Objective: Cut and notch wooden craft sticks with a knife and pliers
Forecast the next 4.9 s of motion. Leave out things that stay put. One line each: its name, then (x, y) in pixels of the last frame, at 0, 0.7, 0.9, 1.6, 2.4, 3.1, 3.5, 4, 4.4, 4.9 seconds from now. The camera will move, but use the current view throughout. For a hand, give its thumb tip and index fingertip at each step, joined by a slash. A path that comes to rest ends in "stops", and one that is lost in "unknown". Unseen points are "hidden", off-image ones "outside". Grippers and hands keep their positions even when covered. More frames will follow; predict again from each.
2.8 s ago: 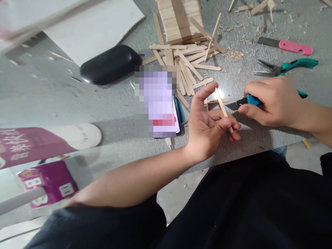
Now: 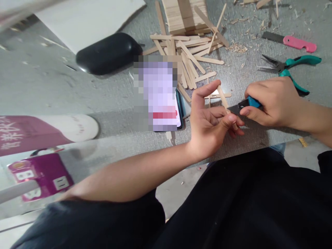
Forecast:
blue utility knife: (252, 103) (254, 106) (252, 107) (255, 103) (255, 113) (255, 105) (257, 112) (252, 111) (253, 107) (255, 104)
wooden craft stick: (227, 109) (232, 112) (231, 112) (231, 111) (232, 121) (231, 113) (234, 122) (230, 118) (230, 113) (228, 111)
left hand: (237, 115)/(213, 75) (239, 124)/(229, 85) (240, 124)/(225, 80) (238, 121)/(226, 80) (239, 133)/(227, 99) (235, 124)/(226, 87) (238, 128)/(231, 92) (238, 125)/(223, 95) (237, 123)/(226, 83) (238, 116)/(223, 80)
right hand: (234, 111)/(246, 103) (242, 118)/(250, 111) (238, 120)/(244, 108) (243, 114)/(250, 107) (243, 124)/(251, 119) (242, 115)/(254, 112) (244, 124)/(257, 117) (234, 124)/(246, 116) (236, 119)/(246, 107) (241, 120)/(249, 100)

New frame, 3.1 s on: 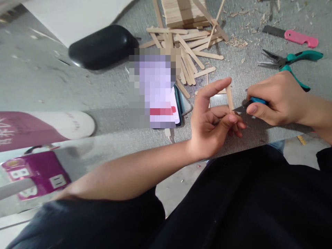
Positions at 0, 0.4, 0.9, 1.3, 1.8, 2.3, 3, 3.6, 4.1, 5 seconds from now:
blue utility knife: (256, 102) (257, 108) (252, 108) (253, 104) (255, 100) (256, 99) (256, 104) (256, 106) (255, 105) (260, 104)
wooden craft stick: (231, 109) (234, 118) (230, 114) (230, 109) (228, 108) (228, 107) (233, 113) stops
left hand: (235, 120)/(225, 82) (239, 124)/(231, 88) (238, 122)/(223, 91) (237, 119)/(226, 78) (239, 112)/(222, 76) (237, 112)/(225, 74) (242, 123)/(250, 79) (241, 125)/(255, 89) (247, 121)/(254, 92) (245, 119)/(249, 78)
right hand: (242, 111)/(254, 109) (245, 121)/(257, 114) (234, 120)/(246, 113) (236, 116)/(246, 104) (241, 116)/(249, 97) (235, 107)/(250, 104) (241, 110)/(265, 112) (239, 114)/(265, 117) (237, 112)/(268, 117) (243, 113)/(269, 109)

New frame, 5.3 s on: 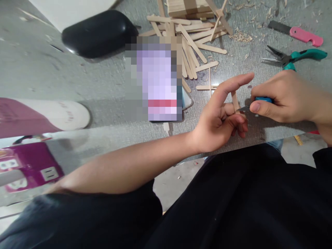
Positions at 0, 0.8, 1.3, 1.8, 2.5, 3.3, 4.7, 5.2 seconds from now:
blue utility knife: (262, 100) (261, 109) (259, 107) (259, 102) (266, 88) (263, 103) (262, 103) (264, 106)
wooden craft stick: (237, 109) (238, 116) (236, 113) (234, 109) (233, 107) (238, 115) (239, 115) (239, 118)
left hand: (248, 117)/(253, 76) (241, 129)/(270, 89) (241, 121)/(256, 82) (249, 112)/(242, 73) (246, 108)/(234, 65) (248, 124)/(253, 76) (249, 126)/(258, 80) (249, 130)/(262, 81)
right hand: (247, 107)/(268, 107) (247, 121)/(262, 117) (247, 118)/(256, 110) (240, 117)/(252, 99) (250, 103)/(257, 93) (249, 113)/(273, 109) (245, 117)/(277, 114) (247, 117)/(274, 116)

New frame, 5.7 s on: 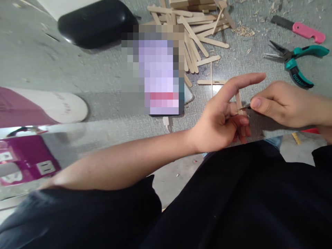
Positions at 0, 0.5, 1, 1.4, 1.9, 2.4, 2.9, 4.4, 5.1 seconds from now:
blue utility knife: (259, 102) (266, 102) (266, 89) (264, 94) (272, 88) (282, 84) (259, 100) (258, 113) (256, 102)
wooden craft stick: (240, 111) (241, 106) (239, 102) (243, 101) (246, 105) (244, 103) (244, 105) (244, 119) (239, 108)
left hand: (242, 121)/(265, 77) (250, 115)/(250, 70) (250, 107)/(242, 63) (251, 114)/(244, 62) (254, 120)/(259, 78) (254, 123)/(249, 63) (252, 124)/(252, 58) (247, 134)/(263, 95) (250, 120)/(243, 81)
right hand: (247, 107)/(272, 118) (255, 100)/(284, 106) (258, 97)/(272, 100) (253, 106)/(262, 99) (239, 98)/(255, 96) (248, 92)/(265, 96) (250, 104)/(252, 102) (244, 117)/(252, 116) (243, 97)/(253, 103)

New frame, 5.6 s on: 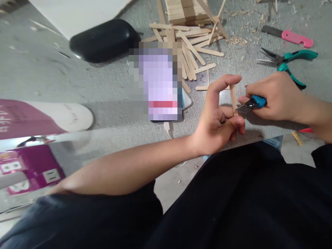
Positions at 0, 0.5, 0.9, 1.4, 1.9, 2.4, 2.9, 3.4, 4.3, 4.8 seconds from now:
blue utility knife: (257, 102) (258, 100) (258, 105) (256, 107) (261, 107) (259, 105) (252, 103) (262, 88) (265, 44) outside
left hand: (244, 122)/(237, 78) (242, 123)/(237, 82) (241, 123)/(244, 89) (241, 119)/(243, 93) unknown
right hand: (241, 102)/(259, 103) (243, 103)/(260, 102) (242, 108)/(263, 106) (246, 115)/(263, 117) (245, 120)/(261, 121) (251, 113)/(266, 110) (243, 106)/(250, 107) (243, 86)/(253, 93) (251, 53)/(254, 28) (283, 48)/outside

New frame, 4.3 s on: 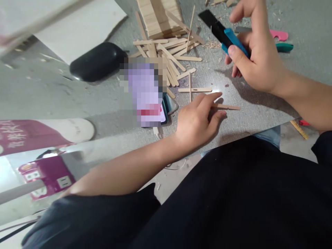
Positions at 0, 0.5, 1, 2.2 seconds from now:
blue utility knife: (233, 43) outside hidden (251, 84)
left hand: (222, 113)/(222, 100) (235, 138)/(235, 110) (237, 140)/(235, 107) (238, 140)/(240, 106)
right hand: (220, 54)/(221, 30) (238, 45)/outside unknown

